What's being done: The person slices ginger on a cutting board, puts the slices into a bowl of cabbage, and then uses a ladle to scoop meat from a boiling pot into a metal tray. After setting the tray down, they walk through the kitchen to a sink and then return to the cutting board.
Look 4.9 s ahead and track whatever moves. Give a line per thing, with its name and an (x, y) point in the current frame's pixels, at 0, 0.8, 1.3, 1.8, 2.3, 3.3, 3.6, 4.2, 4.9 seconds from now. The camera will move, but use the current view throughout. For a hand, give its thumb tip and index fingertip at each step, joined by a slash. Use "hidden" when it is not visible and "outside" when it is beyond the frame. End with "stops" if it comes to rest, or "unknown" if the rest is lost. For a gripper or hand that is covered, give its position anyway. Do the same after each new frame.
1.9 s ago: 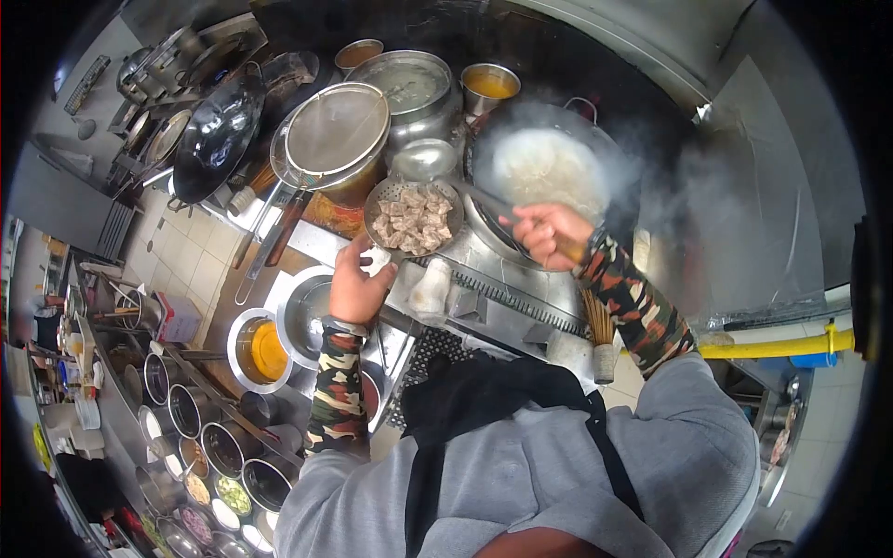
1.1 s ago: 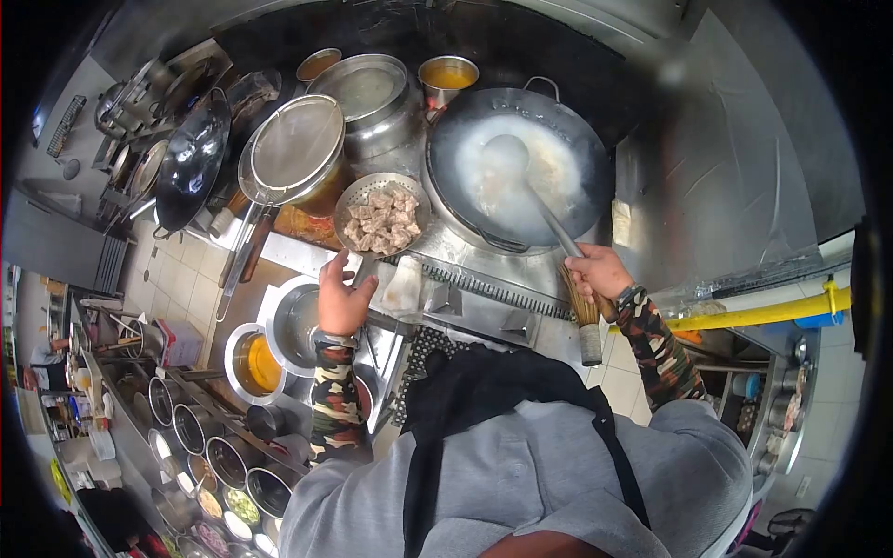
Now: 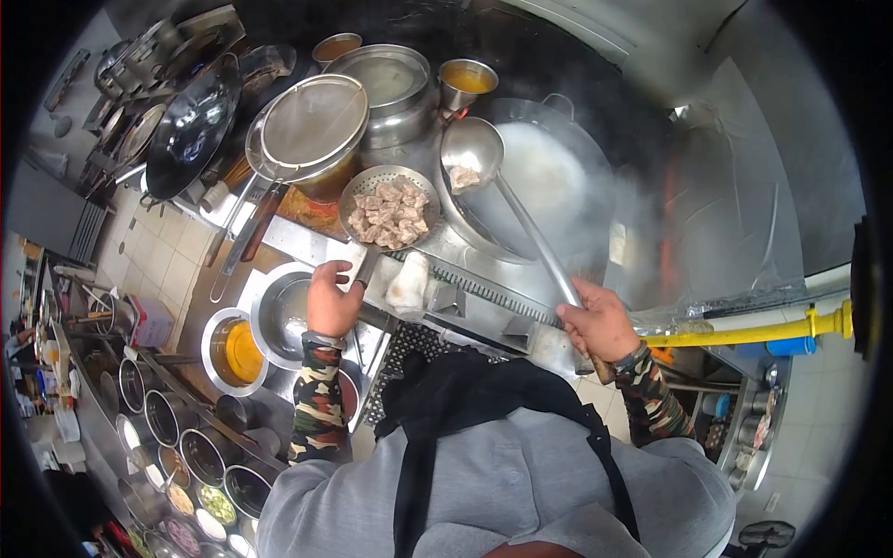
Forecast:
long steel ladle: (505, 193) (398, 95) (433, 135) (489, 158) (543, 204) (560, 244) stops
left hand: (355, 284)/(347, 266) (317, 351)/(303, 333) (391, 206)/(376, 192) (384, 191)/(382, 177) (370, 216)/(366, 196) (372, 213)/(375, 202) (395, 202)/(380, 177) (643, 436)/(651, 425) (701, 345)/(699, 334)
right hand: (561, 309)/(553, 279) (407, 95)/(418, 99) (488, 156)/(482, 164) (539, 269)/(544, 231) (584, 300)/(585, 265) (503, 402)/(509, 385) (535, 483)/(539, 480) (674, 428)/(677, 423) (798, 392)/(792, 396)

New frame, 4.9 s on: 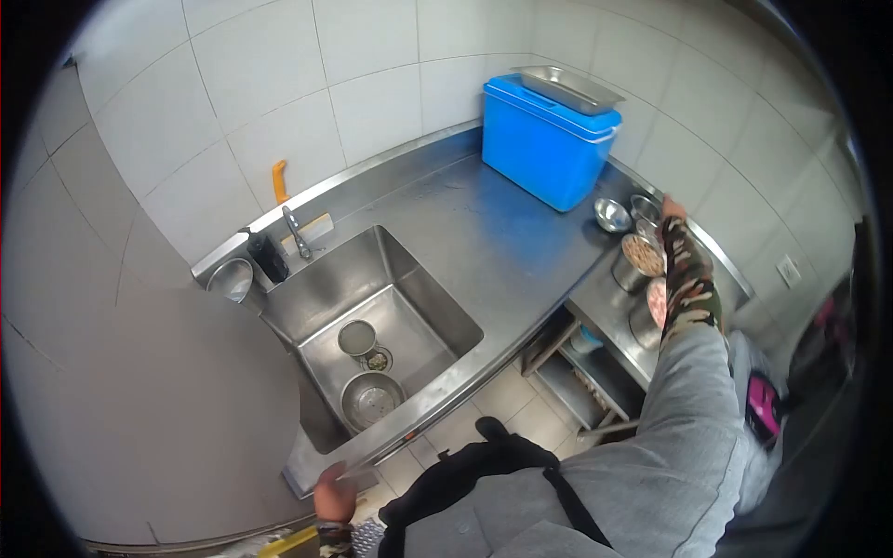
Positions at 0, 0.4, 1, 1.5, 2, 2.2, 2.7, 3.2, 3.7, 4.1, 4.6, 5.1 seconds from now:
long steel ladle: (181, 543) (181, 543) (181, 543) (181, 543) (181, 543) (175, 542) (160, 538) (94, 507) (105, 517) hidden hidden hidden
rectangular steel tray: (568, 89) (564, 87) (487, 284) outside outside hidden outside outside outside (126, 528) (112, 503) (115, 496)
left hand: (355, 479)/(344, 466) (413, 506)/(402, 506) outside unknown
right hand: (659, 191)/(659, 203) (594, 96)/(600, 109) (565, 275)/(563, 279) outside outside unknown

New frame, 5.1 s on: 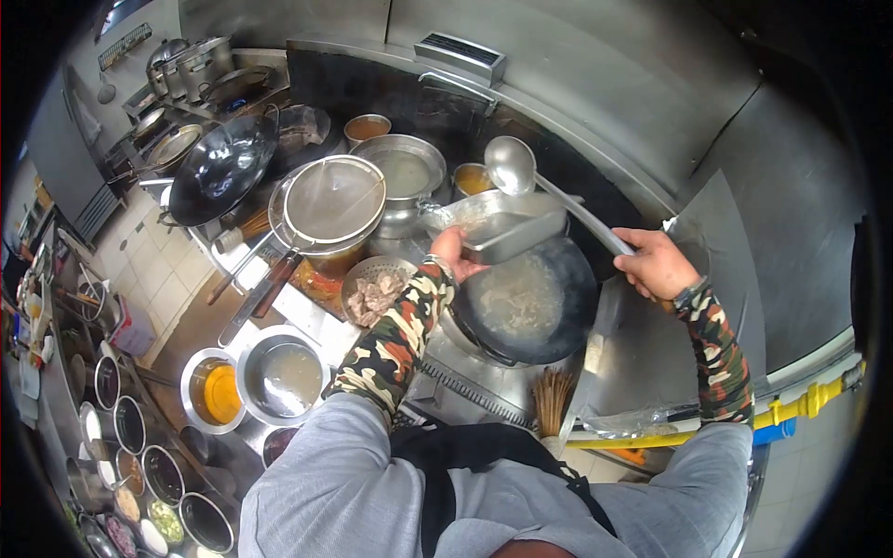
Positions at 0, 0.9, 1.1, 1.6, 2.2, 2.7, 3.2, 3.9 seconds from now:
long steel ladle: (555, 195) (480, 119) (448, 153) (443, 183) (542, 245) (612, 232) (545, 317) (552, 348)
rectangular steel tray: (498, 226) (493, 230) (480, 269) (453, 271) (462, 230) (480, 218) (433, 176) (370, 201)
left hand: (463, 232)/(468, 233) (436, 258)/(450, 257) (421, 287)/(430, 291) (402, 290)/(408, 288) (433, 243)/(429, 239) (432, 249)/(447, 250) (428, 225)/(446, 221) (291, 231)/(309, 225)
right hand: (620, 260)/(612, 236) (528, 159)/(528, 146) (472, 176)/(478, 182) (480, 185)/(487, 193) (617, 285)/(611, 290) (639, 352)/(647, 316) (565, 401)/(572, 368) (346, 340)/(350, 356)

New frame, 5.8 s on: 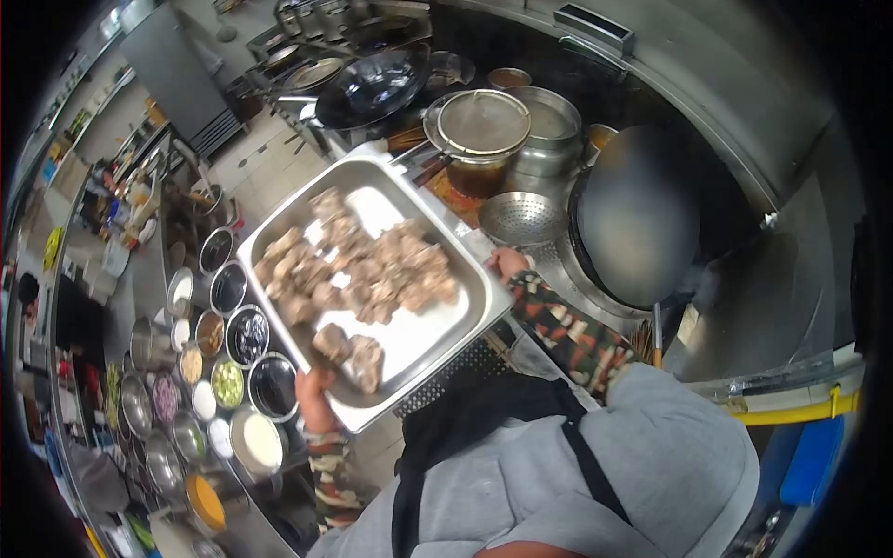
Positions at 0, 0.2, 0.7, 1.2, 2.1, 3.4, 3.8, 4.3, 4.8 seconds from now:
rectangular steel tray: (371, 283) (333, 405) outside outside outside stops
pile of boiled meat pieces: (356, 279) (315, 418) outside outside outside stops
left hand: (322, 372)/(325, 351) (339, 493)/(334, 474) outside outside outside (548, 521)/(556, 516) (592, 516)/(586, 510) (577, 474)/(577, 467) (584, 484)/(578, 484)
right hand: (492, 259)/(490, 259) (478, 247)/(455, 253) (437, 380)/(439, 379) outside outside outside outside (704, 541)/(708, 531) (735, 475)/(735, 468)

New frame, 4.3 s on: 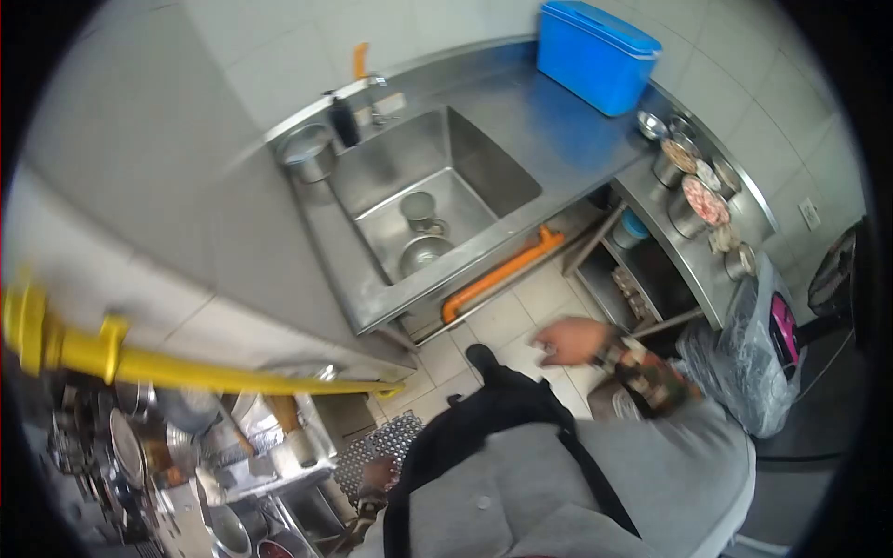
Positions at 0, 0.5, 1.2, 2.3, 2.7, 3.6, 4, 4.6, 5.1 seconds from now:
left hand: (400, 463)/(395, 458) (408, 465)/(408, 469) (527, 476)/(530, 472) (638, 494)/(635, 491) (665, 498)/(663, 500) unknown
right hand: (542, 364)/(536, 343) (455, 282)/(454, 271) (412, 257)/(411, 262) (497, 493)/(476, 496) outside unknown

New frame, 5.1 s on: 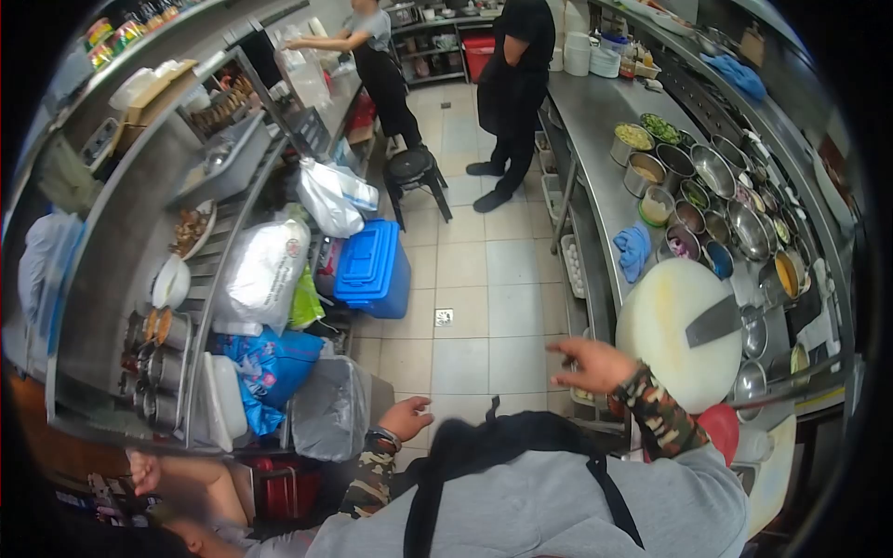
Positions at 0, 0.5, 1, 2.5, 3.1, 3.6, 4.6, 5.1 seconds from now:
left hand: (433, 416)/(427, 401) (402, 256)/(397, 252) (423, 132)/(420, 132) (415, 85)/(414, 87) (418, 76)/(416, 79) (422, 57)/(422, 58) (442, 40)/(441, 42) (443, 40)/(441, 43)
right hand: (555, 380)/(552, 348) (498, 195)/(505, 188) (525, 165)/(536, 169) (473, 61)/(479, 64) (463, 20)/(467, 22) outside outside outside

